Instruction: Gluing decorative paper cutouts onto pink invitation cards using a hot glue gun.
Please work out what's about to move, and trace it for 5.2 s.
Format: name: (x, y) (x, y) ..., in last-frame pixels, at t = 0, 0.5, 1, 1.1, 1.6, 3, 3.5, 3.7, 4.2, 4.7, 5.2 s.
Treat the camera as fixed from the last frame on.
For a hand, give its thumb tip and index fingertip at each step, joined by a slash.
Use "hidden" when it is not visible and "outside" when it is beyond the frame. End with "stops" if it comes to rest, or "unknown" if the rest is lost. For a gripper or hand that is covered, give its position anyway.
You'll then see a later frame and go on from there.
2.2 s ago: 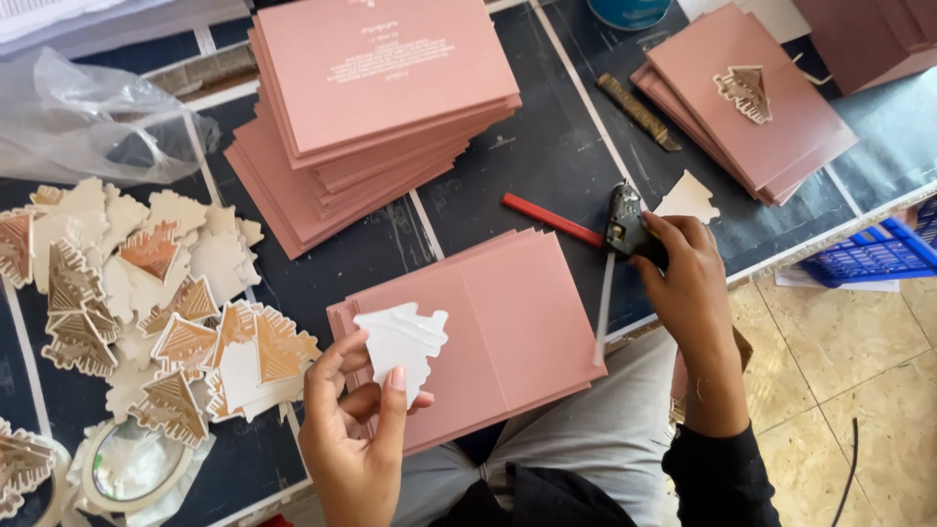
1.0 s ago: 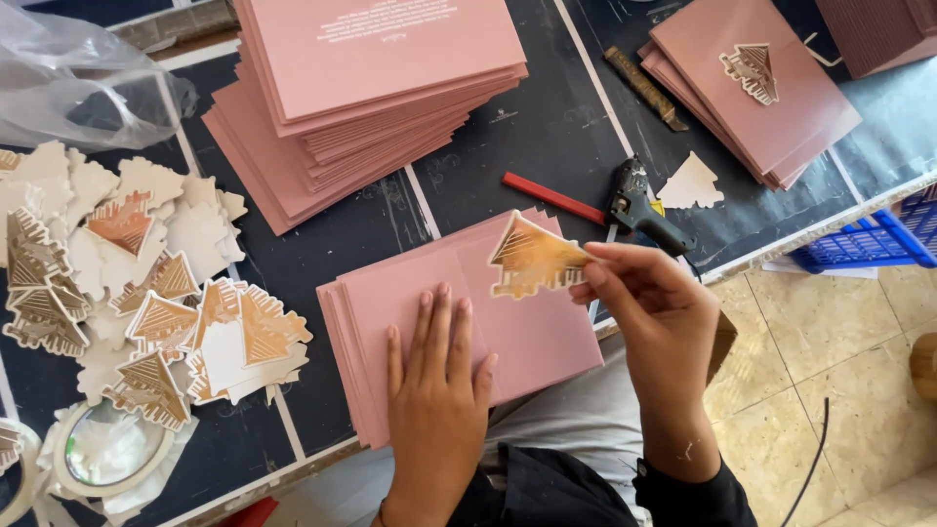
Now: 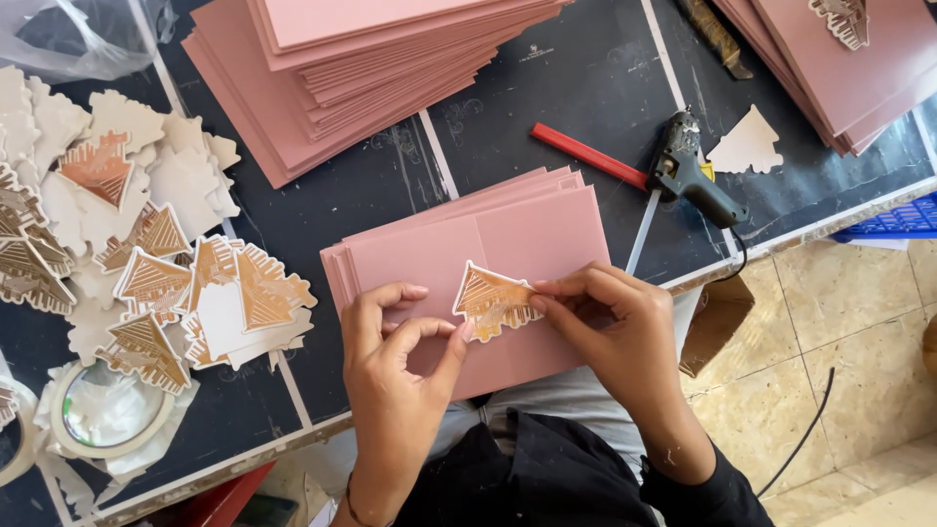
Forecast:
black hot glue gun: (685, 167) (685, 167) (685, 167) (685, 167) (685, 167) (696, 169) (690, 161) (687, 160) (770, 171) (780, 189) (701, 166)
pink invitation card: (403, 12) (403, 12) (403, 12) (403, 12) (403, 12) (403, 12) outside outside outside outside (521, 315)
left hand: (469, 322)/(456, 335) (467, 324)/(458, 339) (468, 323)/(459, 339) (467, 322)/(459, 340) (468, 322)/(456, 343) (526, 54)/outside outside outside outside outside (480, 402)/(496, 376)
right hand: (534, 299)/(538, 297) (532, 300)/(536, 300) (529, 300)/(533, 299) (529, 299)/(531, 299) (531, 299)/(534, 302) (701, 218)/(734, 175) (689, 204)/(716, 157) (688, 201)/(710, 159) (746, 213)/(774, 185) (756, 233)/(773, 206) (691, 219)/(709, 178)

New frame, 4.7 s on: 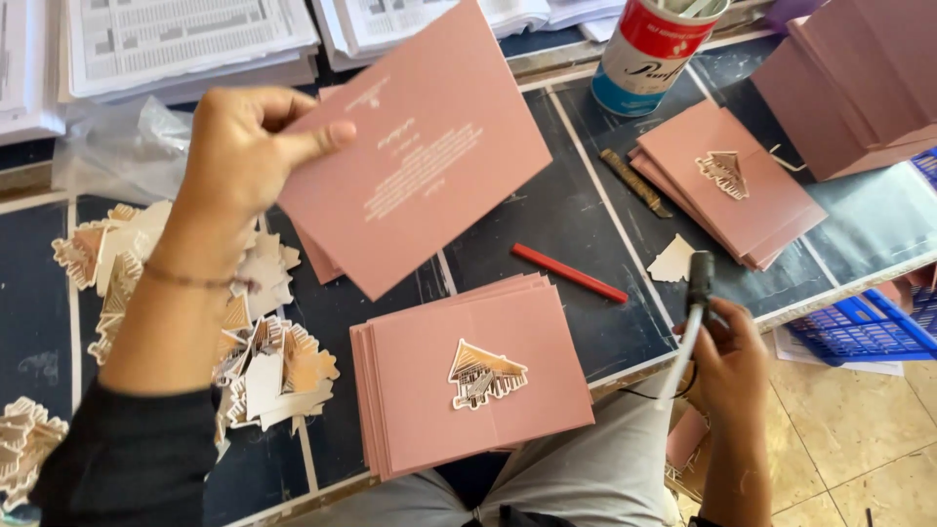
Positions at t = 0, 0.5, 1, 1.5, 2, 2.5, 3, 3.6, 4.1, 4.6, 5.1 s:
black hot glue gun: (700, 290) (641, 274) (688, 275) (679, 289) (656, 318) (583, 344) (573, 348) (567, 352) (593, 358) (574, 371) (599, 372)
gold house-shaped paper cutout: (306, 360) (306, 360) (306, 360) (306, 360) (306, 360) (306, 360) (306, 360) (313, 360) (328, 363) (472, 446) (486, 405)
pink invitation card: (410, 154) (481, 312) (487, 363) (474, 360) (478, 359) (464, 363) (462, 359) (470, 362) stops
left hand: (360, 133)/(342, 141) (458, 375)/(469, 361) (477, 438)/(487, 421) (485, 395)/(470, 339) (388, 271)/(401, 292) (418, 295)/(419, 288) (505, 377)/(468, 316) (323, 374)/(283, 359) (291, 367)/(294, 354) (435, 437)/(453, 434) (469, 426)/(439, 388)
right hand: (690, 323)/(699, 303) (639, 312)/(649, 282) (677, 308)/(682, 291) (669, 321)/(660, 294) (656, 359)/(643, 324) (593, 380)/(569, 353) (580, 385)/(561, 358) (570, 386)/(558, 357) (598, 389)/(574, 367) (538, 415)/(537, 378) (562, 394)/(558, 380)

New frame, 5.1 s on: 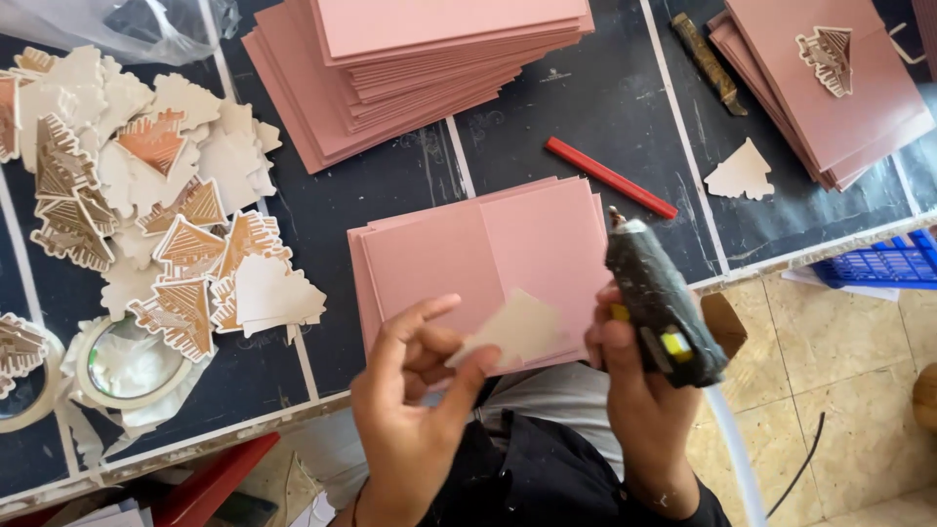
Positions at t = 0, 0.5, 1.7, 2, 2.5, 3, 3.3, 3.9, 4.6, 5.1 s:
black hot glue gun: (659, 305) (595, 358) (574, 367) (592, 360) (598, 354) (595, 332) (588, 327) (723, 206) (689, 182) (691, 176)
gold house-shaped paper cutout: (512, 331) (488, 310) (469, 286) (477, 288) (487, 291) (488, 291) (486, 290) (469, 282) (484, 272) (476, 269)
left hand: (496, 357)/(460, 311) (474, 327)/(464, 321) (448, 309)/(430, 299) (452, 310)/(435, 300) (463, 312)/(448, 300) (468, 315)/(452, 303) (465, 312)/(452, 298) (441, 305)/(429, 297) (462, 302)/(460, 299) (459, 296)/(460, 297)
right hand: (609, 326)/(600, 307) (561, 367)/(583, 357) (546, 373)/(578, 375) (562, 367)/(594, 370) (568, 362)/(595, 361) (564, 341)/(598, 345) (556, 331)/(593, 341) (687, 233)/(728, 221) (694, 217)/(717, 168) (668, 157)/(691, 101)

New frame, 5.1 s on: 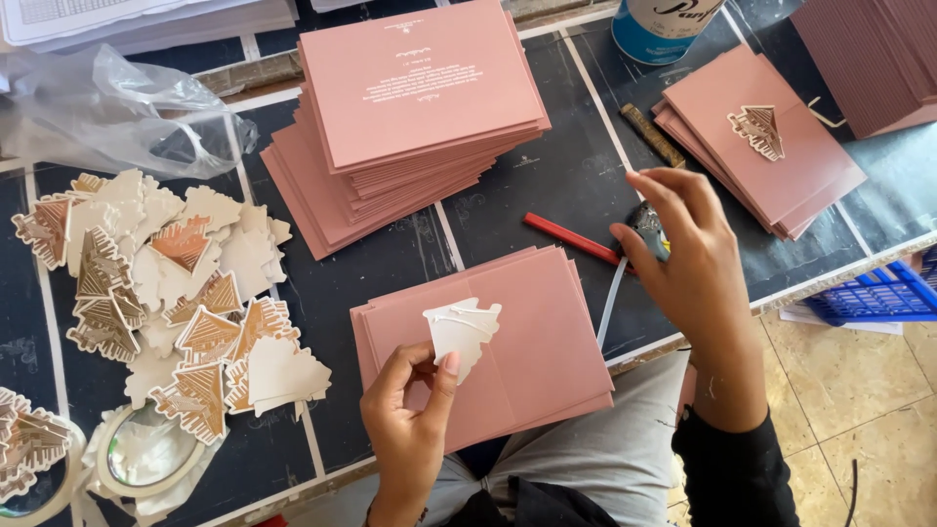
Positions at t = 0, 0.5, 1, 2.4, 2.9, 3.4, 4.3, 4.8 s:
gold house-shaped paper cutout: (461, 334) (435, 328) (458, 330) (492, 353) (492, 353) (491, 354) (526, 352) (526, 352)
left hand: (451, 358)/(452, 359) (450, 359)/(440, 349) (475, 371)/(470, 359) (472, 378)/(459, 392) (471, 378)/(459, 395) (470, 377)/(457, 396) (581, 354)/(528, 236) (570, 374)/(527, 250)
right hand: (620, 225)/(630, 180) (451, 390)/(460, 363) (516, 346)/(513, 340) (524, 348)/(526, 343) (523, 349)/(526, 344) (521, 348)/(525, 345) (579, 321)/(599, 313) (679, 274)/(694, 255)

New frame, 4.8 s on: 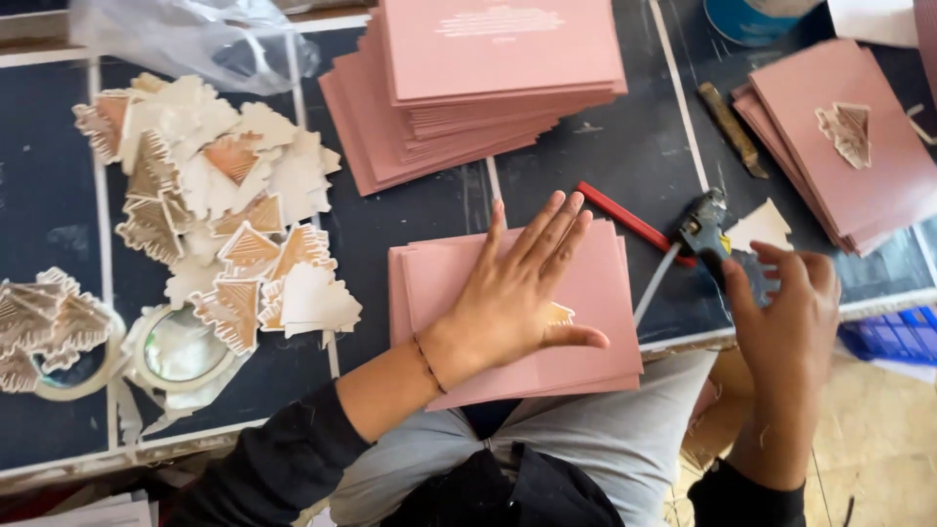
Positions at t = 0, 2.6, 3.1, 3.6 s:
black hot glue gun: (707, 234) (776, 216) (777, 274) (779, 357)
pink invitation card: (502, 32) (549, 267) (534, 306) (534, 306)
left hand: (605, 345)/(585, 213) (536, 325)/(542, 303) (303, 307)/(252, 281) (200, 315)/(189, 313)
right hand: (734, 266)/(753, 250) (765, 253)/(785, 233) unknown

